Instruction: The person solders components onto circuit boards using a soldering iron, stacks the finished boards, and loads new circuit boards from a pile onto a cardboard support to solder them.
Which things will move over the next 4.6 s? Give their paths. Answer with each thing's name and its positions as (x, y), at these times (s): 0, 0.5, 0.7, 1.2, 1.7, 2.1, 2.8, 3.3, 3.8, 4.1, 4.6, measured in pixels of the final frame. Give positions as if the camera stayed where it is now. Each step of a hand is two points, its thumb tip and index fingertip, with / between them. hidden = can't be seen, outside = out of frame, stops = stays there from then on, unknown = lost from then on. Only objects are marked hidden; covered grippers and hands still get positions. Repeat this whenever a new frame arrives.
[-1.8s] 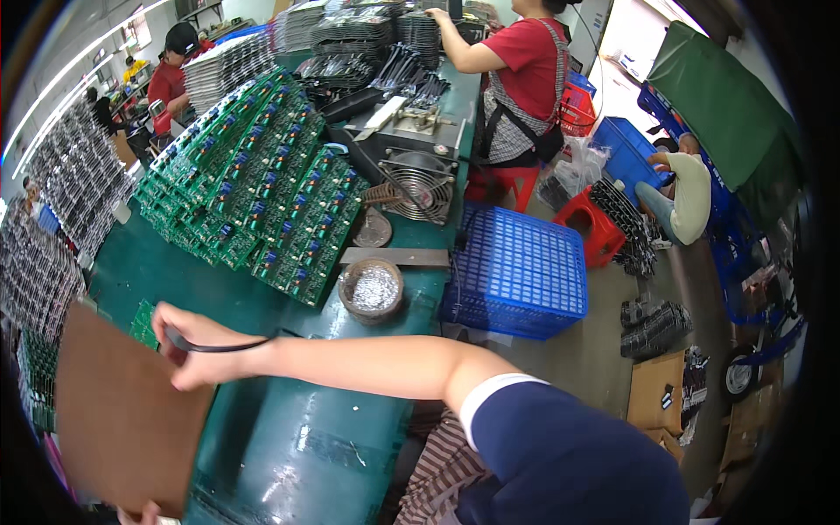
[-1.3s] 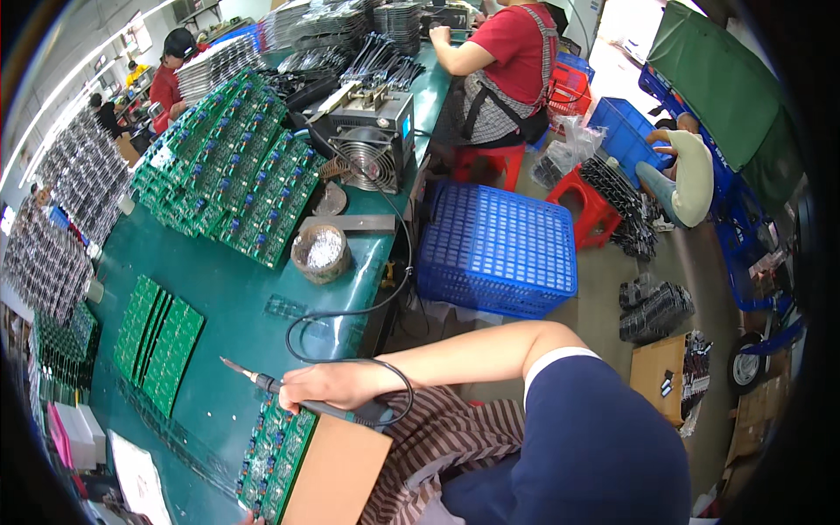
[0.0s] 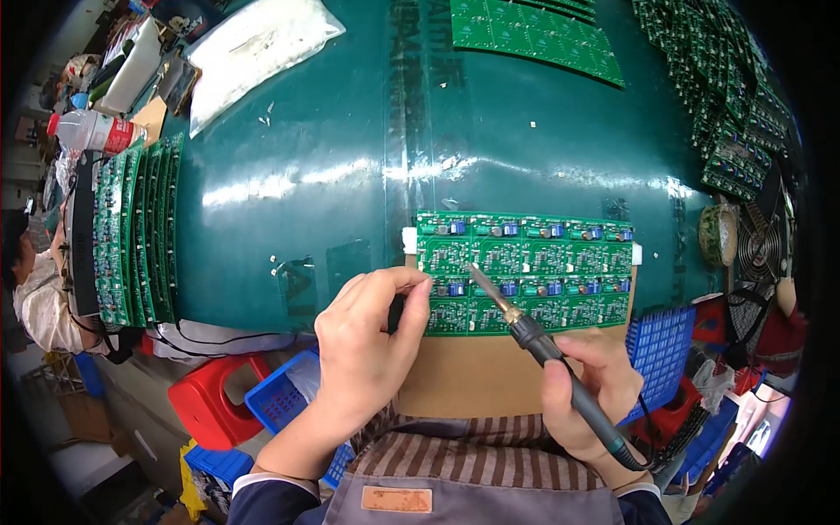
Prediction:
soldering iron: (541, 346) (520, 346) (515, 350) (507, 355) (505, 357) (567, 354) (567, 353) (603, 349) (614, 353) (635, 344) (632, 341)
thin solder wire: (446, 276) (443, 277) (445, 277) (444, 276) (450, 275) (470, 275) (504, 274) (540, 277) (489, 306) (453, 324) (576, 276)
left hand: (417, 292)/(416, 281) (424, 282)/(421, 276) (425, 281)/(425, 271) (426, 279)/(427, 266) (430, 278)/(434, 267) (434, 289)/(441, 285) (474, 288)/(485, 281) (511, 288)/(522, 282) (518, 291)/(532, 283) (551, 295)/(565, 288) (551, 292)/(564, 280)
right hand: (538, 365)/(563, 340) (515, 368)/(541, 346) (509, 373)/(533, 355) (503, 379)/(522, 362) (499, 379)/(518, 367) (565, 370)/(588, 353) (564, 371)/(587, 357) (603, 363)/(625, 349) (606, 370)/(631, 355) (633, 360)/(655, 345) (628, 358)/(649, 343)

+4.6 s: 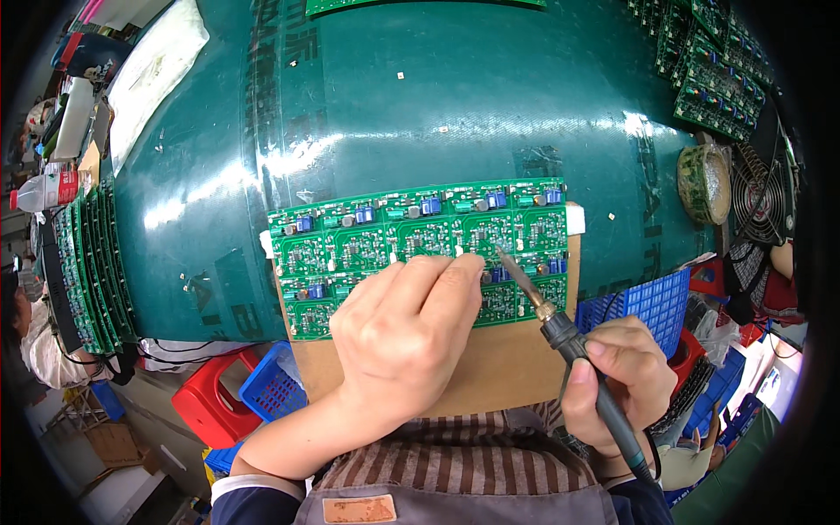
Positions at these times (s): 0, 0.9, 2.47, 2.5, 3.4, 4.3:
soldering iron: (570, 344) (617, 337) (604, 389) (604, 388) (605, 394) (562, 401)
thin solder wire: (488, 257) (363, 322) (363, 350) (363, 351) (370, 349) (334, 359)
left hand: (457, 279)/(467, 266) (507, 266)/(520, 256) (498, 317)/(514, 307) (498, 318)/(514, 308) (493, 331)/(514, 310) (449, 342)/(463, 333)
right hand: (566, 363)/(592, 350) (617, 350)/(640, 336) (597, 405)/(623, 393) (597, 404)/(623, 392) (598, 405)/(620, 393) (557, 416)/(578, 407)

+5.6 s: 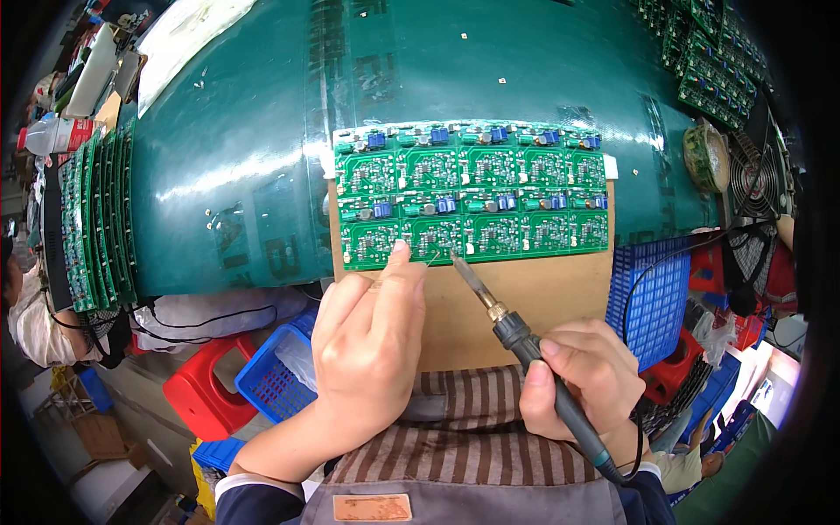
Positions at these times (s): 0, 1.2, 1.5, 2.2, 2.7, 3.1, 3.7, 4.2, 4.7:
soldering iron: (522, 345) (454, 352) (448, 353) (717, 231) (518, 128) (601, 33) hidden hidden hidden
brown cardboard support: (475, 278) (475, 278) (475, 278) (467, 281) (474, 317) (507, 291) (463, 244) (487, 231) (437, 62)
green circuit board panel: (472, 192) (460, 190) (460, 190) (462, 199) (456, 198) (588, 99) hidden hidden (736, 88)
thin solder wire: (433, 260) (385, 260) (386, 262) hidden hidden hidden hidden hidden hidden
left hand: (406, 287)/(412, 267) (361, 295)/(363, 265) (364, 298)/(370, 269) (330, 259)/(317, 223) (326, 293)/(307, 232) (348, 339)/(307, 184) (320, 308)/(342, 231) (329, 275)/(331, 206) (324, 124)/(317, 119)
right hand: (525, 365)/(547, 348) (464, 372)/(478, 358) (459, 373)/(474, 361) (709, 226)/(718, 220) (518, 277)/(522, 160) (633, 174)/(649, 69) unknown

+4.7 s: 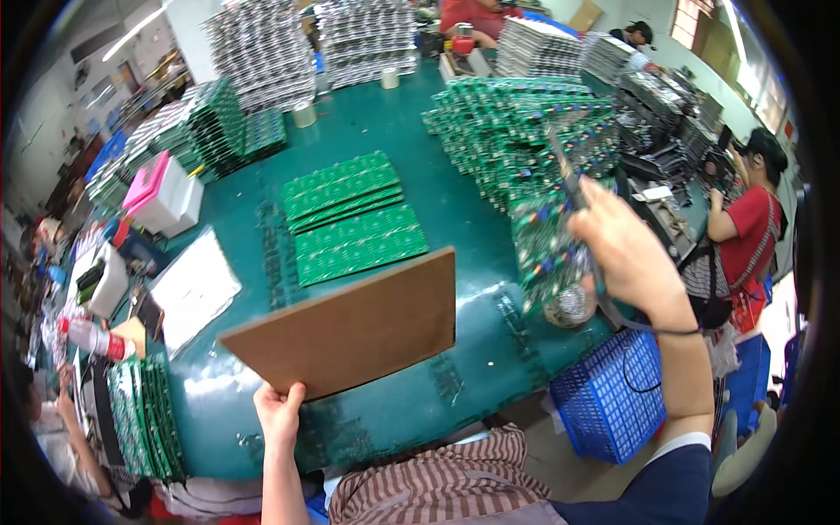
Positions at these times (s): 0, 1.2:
soldering iron: (576, 197) (393, 331)
brown cardboard support: (352, 328) (351, 413)
green circuit board panel: (549, 249) (391, 365)
left hand: (295, 384)/(290, 380) (364, 411)/(366, 399)
right hand: (591, 254)/(581, 228) (418, 363)/(403, 352)

